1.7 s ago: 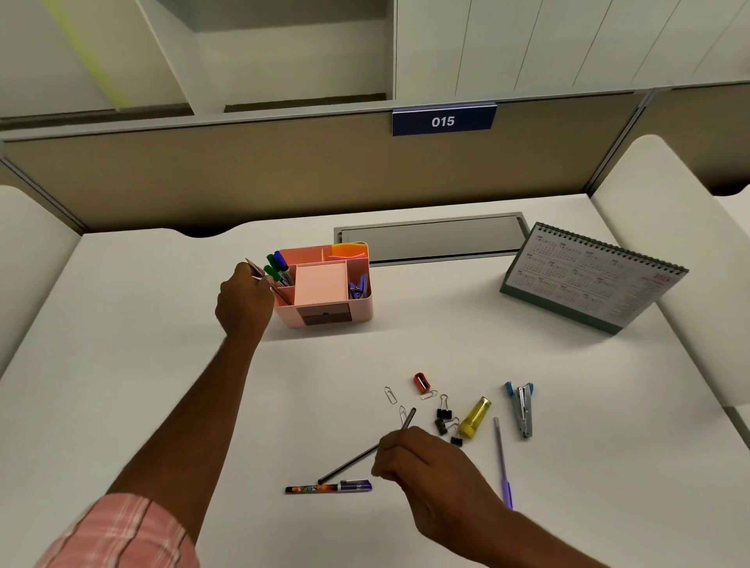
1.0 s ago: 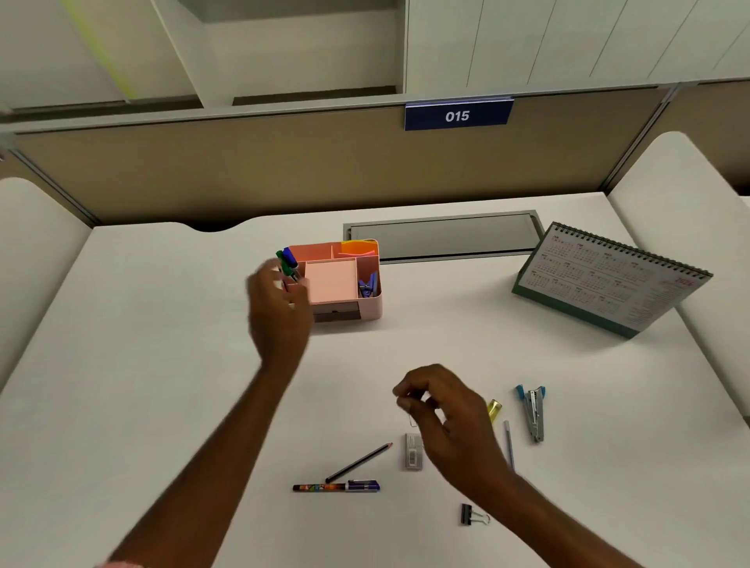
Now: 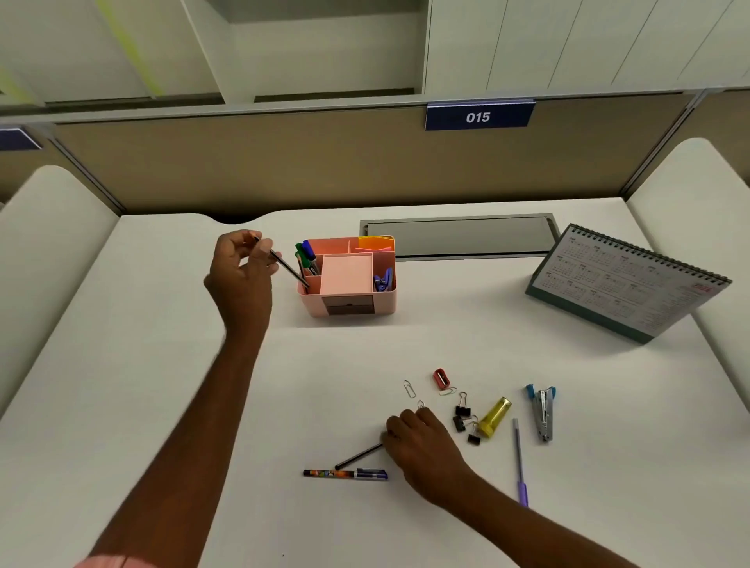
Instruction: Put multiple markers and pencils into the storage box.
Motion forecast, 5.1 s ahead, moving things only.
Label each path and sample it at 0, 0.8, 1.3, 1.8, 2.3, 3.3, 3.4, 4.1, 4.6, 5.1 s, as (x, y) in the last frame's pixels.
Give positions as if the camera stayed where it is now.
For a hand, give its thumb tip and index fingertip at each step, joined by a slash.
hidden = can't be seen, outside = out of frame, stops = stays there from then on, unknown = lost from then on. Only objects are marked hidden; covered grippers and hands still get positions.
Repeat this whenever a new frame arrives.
dark pencil: (288, 268) (302, 278) hidden hidden hidden hidden hidden hidden hidden hidden
dark pencil: (366, 453) (379, 428) (386, 392) (379, 369) (287, 269) (303, 278) hidden hidden hidden hidden
colorful patterned pen with blue cap: (345, 474) (345, 474) (345, 474) (345, 474) (341, 488) (348, 484) (350, 479) (419, 358) (377, 249) (388, 253)
clear pen with purple cap: (520, 465) (520, 465) (520, 465) (520, 465) (520, 465) (520, 465) (520, 465) (520, 465) (520, 465) (578, 459)
left hand: (262, 242)/(257, 240) (295, 264)/(288, 263) (314, 274)/(302, 271) (388, 355)/(392, 331) (271, 258)/(267, 250) (299, 269)/(282, 262) (292, 266)/(277, 262) (416, 370)/(422, 348) (365, 228)/(356, 225) (379, 237)/(367, 235)
right hand: (417, 451)/(401, 452) (405, 427)/(393, 428) (400, 391)/(395, 386) (396, 359)/(399, 334) (391, 481)/(372, 472) (387, 479)/(381, 469) (382, 465)/(376, 459) (433, 365)/(435, 361) (514, 478)/(536, 474) (521, 483)/(539, 493)

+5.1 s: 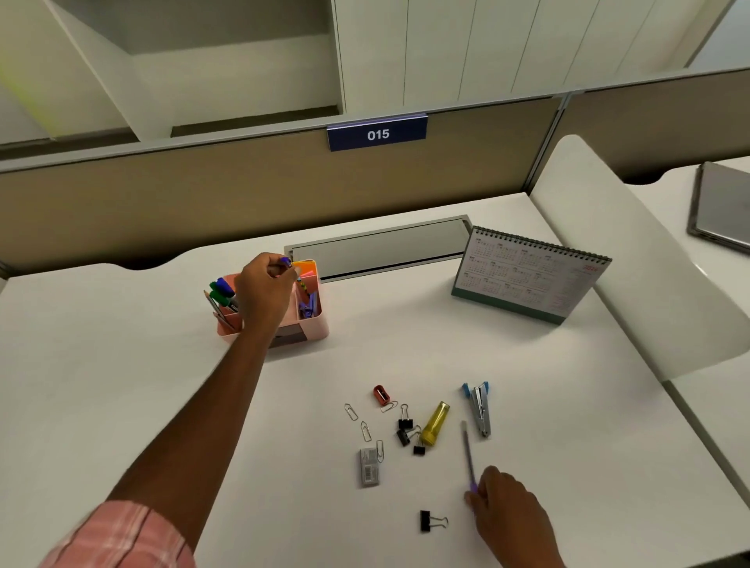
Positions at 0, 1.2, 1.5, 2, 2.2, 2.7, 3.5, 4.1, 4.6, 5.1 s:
colorful patterned pen with blue cap: (299, 282) (301, 285) (304, 285) (313, 288) (317, 289) (316, 289) (316, 284) stops
clear pen with purple cap: (471, 468) (465, 469) (468, 467) (472, 469) (473, 470) (472, 466) (482, 445) (388, 366) (289, 252) (301, 288)
left hand: (294, 265)/(283, 264) (297, 262)/(283, 261) (298, 260)/(284, 257) (320, 276)/(313, 271) (318, 279)/(312, 267) (316, 273)/(314, 261) (329, 265)/(325, 261) (395, 369)/(397, 332) (278, 234)/(274, 223) (296, 265)/(289, 263)
right hand: (466, 484)/(483, 491) (469, 486)/(485, 497) (474, 484)/(491, 493) (476, 479)/(488, 484) (476, 479)/(489, 487) (475, 477)/(487, 484) (477, 455)/(482, 447) (420, 397)/(426, 380) (434, 491)/(433, 489) (439, 468)/(437, 466)

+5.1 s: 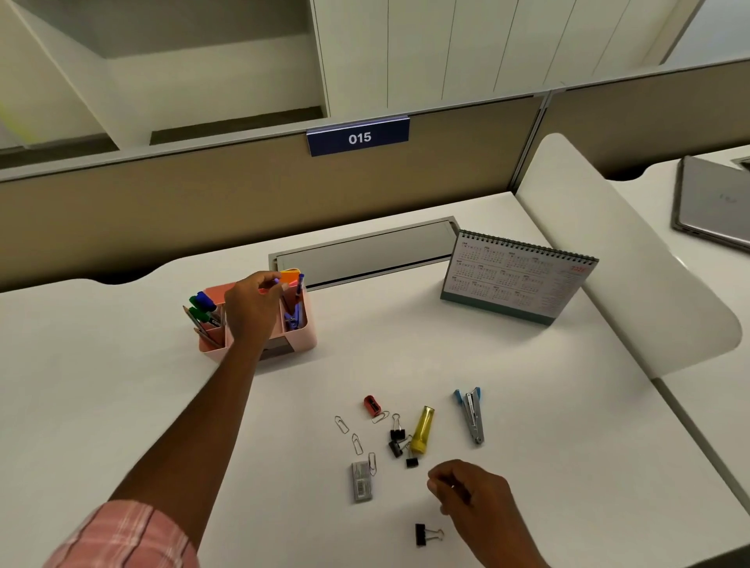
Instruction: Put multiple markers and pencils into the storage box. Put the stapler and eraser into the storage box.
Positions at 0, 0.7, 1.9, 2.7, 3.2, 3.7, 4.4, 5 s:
blue and silver stapler: (471, 416) (471, 416) (471, 416) (417, 423) (380, 427) (297, 362) (240, 283) (247, 285)
left hand: (278, 276)/(270, 274) (280, 273)/(266, 267) (361, 408)/(364, 397) (402, 415)/(390, 395) (368, 417)/(369, 405) (295, 372)/(288, 342) (241, 288)/(237, 269) (254, 292)/(247, 278)
right hand: (432, 482)/(430, 480) (431, 482)/(430, 479) (438, 474)/(445, 446) (431, 436)/(431, 426) (400, 449)/(398, 430) (402, 447)/(410, 418) (391, 453)/(396, 416) (404, 449)/(407, 412)

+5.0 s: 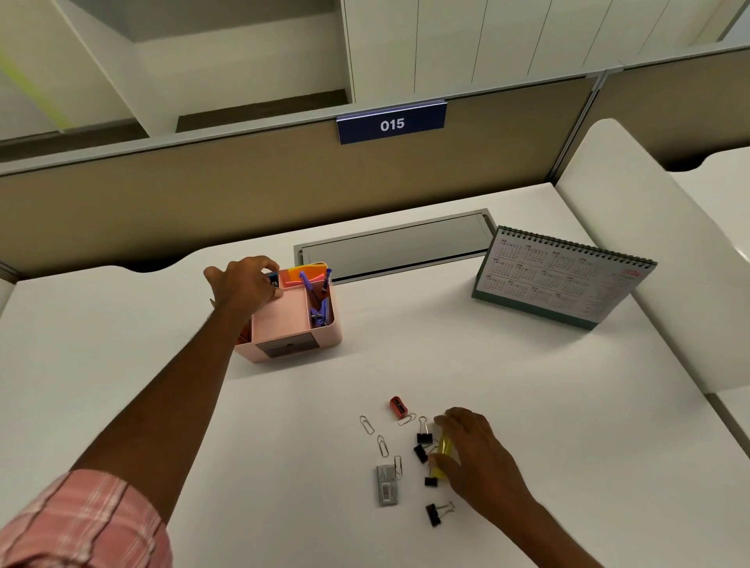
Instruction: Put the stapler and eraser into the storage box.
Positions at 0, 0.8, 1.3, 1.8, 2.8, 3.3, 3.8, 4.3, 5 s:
eraser in blue and white sleeve: (387, 485) (387, 487) (391, 447) (360, 412) hidden hidden hidden hidden hidden
left hand: (280, 286)/(273, 271) (306, 297)/(304, 284) (375, 434)/(385, 424) (369, 432)/(357, 396) (251, 266)/(251, 269) (256, 272)/(242, 281) (263, 284)/(251, 271) (258, 275)/(246, 264) (401, 438)/(405, 432)
right hand: (432, 456)/(436, 417) (386, 529)/(380, 475) (386, 474)/(387, 422) (382, 452)/(380, 404) (435, 455)/(429, 425) (441, 451)/(436, 421) (438, 447)/(435, 416) (442, 458)/(444, 419) (430, 479)/(436, 421)

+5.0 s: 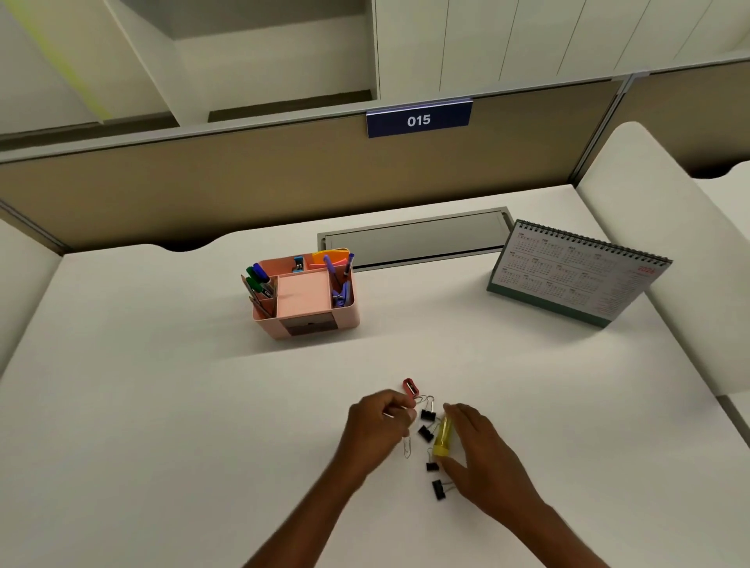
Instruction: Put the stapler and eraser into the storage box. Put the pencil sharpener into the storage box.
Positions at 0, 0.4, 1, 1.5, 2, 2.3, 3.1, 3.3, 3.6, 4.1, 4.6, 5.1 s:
yellow glue stick: (444, 434) (384, 383) (286, 292) stops
red pencil sharpener: (410, 388) (410, 388) (410, 388) (410, 388) (410, 388) (410, 388) (410, 388) (410, 388) (409, 390) (390, 370) (314, 298) (292, 281)
left hand: (413, 413)/(417, 407) (383, 381)/(378, 369) (257, 298)/(264, 292) (262, 297)/(263, 290) (274, 271)/(263, 272) (259, 277)/(251, 282) (265, 296)/(261, 297) (345, 356)/(344, 357) (390, 398)/(389, 391) (384, 374)/(387, 377) (315, 347)/(321, 353) (309, 374)/(315, 374)
right hand: (438, 454)/(447, 401) (378, 410)/(381, 361) (281, 308)/(287, 278) (276, 302)/(281, 263) (291, 312)/(296, 264) (299, 311)/(298, 271) (323, 320)/(319, 290) (359, 342)/(353, 323) (405, 407)/(397, 372) (387, 377)/(381, 364) (311, 308)/(305, 297) (292, 289)/(292, 274)

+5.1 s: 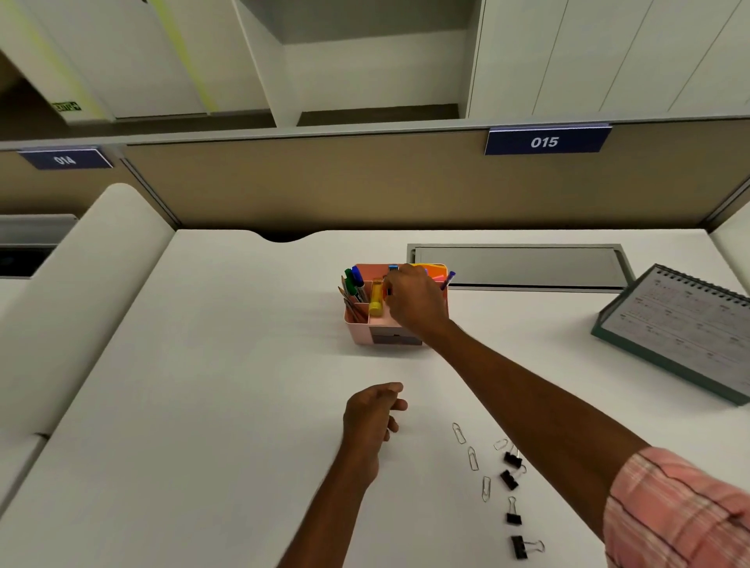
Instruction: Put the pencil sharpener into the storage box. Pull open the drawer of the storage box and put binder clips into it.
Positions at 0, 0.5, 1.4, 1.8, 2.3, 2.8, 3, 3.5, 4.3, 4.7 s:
translucent storage box drawer: (396, 336) (396, 336) (398, 340) (398, 363) (402, 368) stops
larger black binder clip: (521, 547) (521, 547) (521, 547) (521, 547) (521, 547) (505, 521) (506, 520) (443, 437) (400, 360) (411, 374)
small black binder clip: (513, 518) (513, 518) (513, 518) (513, 518) (513, 518) (512, 510) (512, 507) (510, 508) (524, 514) (520, 488)
left hand: (396, 388)/(400, 389) (400, 375)/(393, 357) (400, 376)/(388, 339) (399, 404)/(386, 365) (436, 452)/(431, 404) (506, 533)/(498, 501) (507, 524)/(501, 496) (442, 442)/(429, 432) (396, 363)/(389, 358) (491, 453)/(479, 459)
right hand: (387, 297)/(388, 282) (402, 294)/(407, 270) (547, 472)/(547, 456) (550, 497)/(549, 480) outside/(522, 521) (521, 541)/(508, 518) (517, 534)/(510, 507) (510, 535)/(511, 515) (532, 538)/(529, 526) (516, 505)/(523, 487)

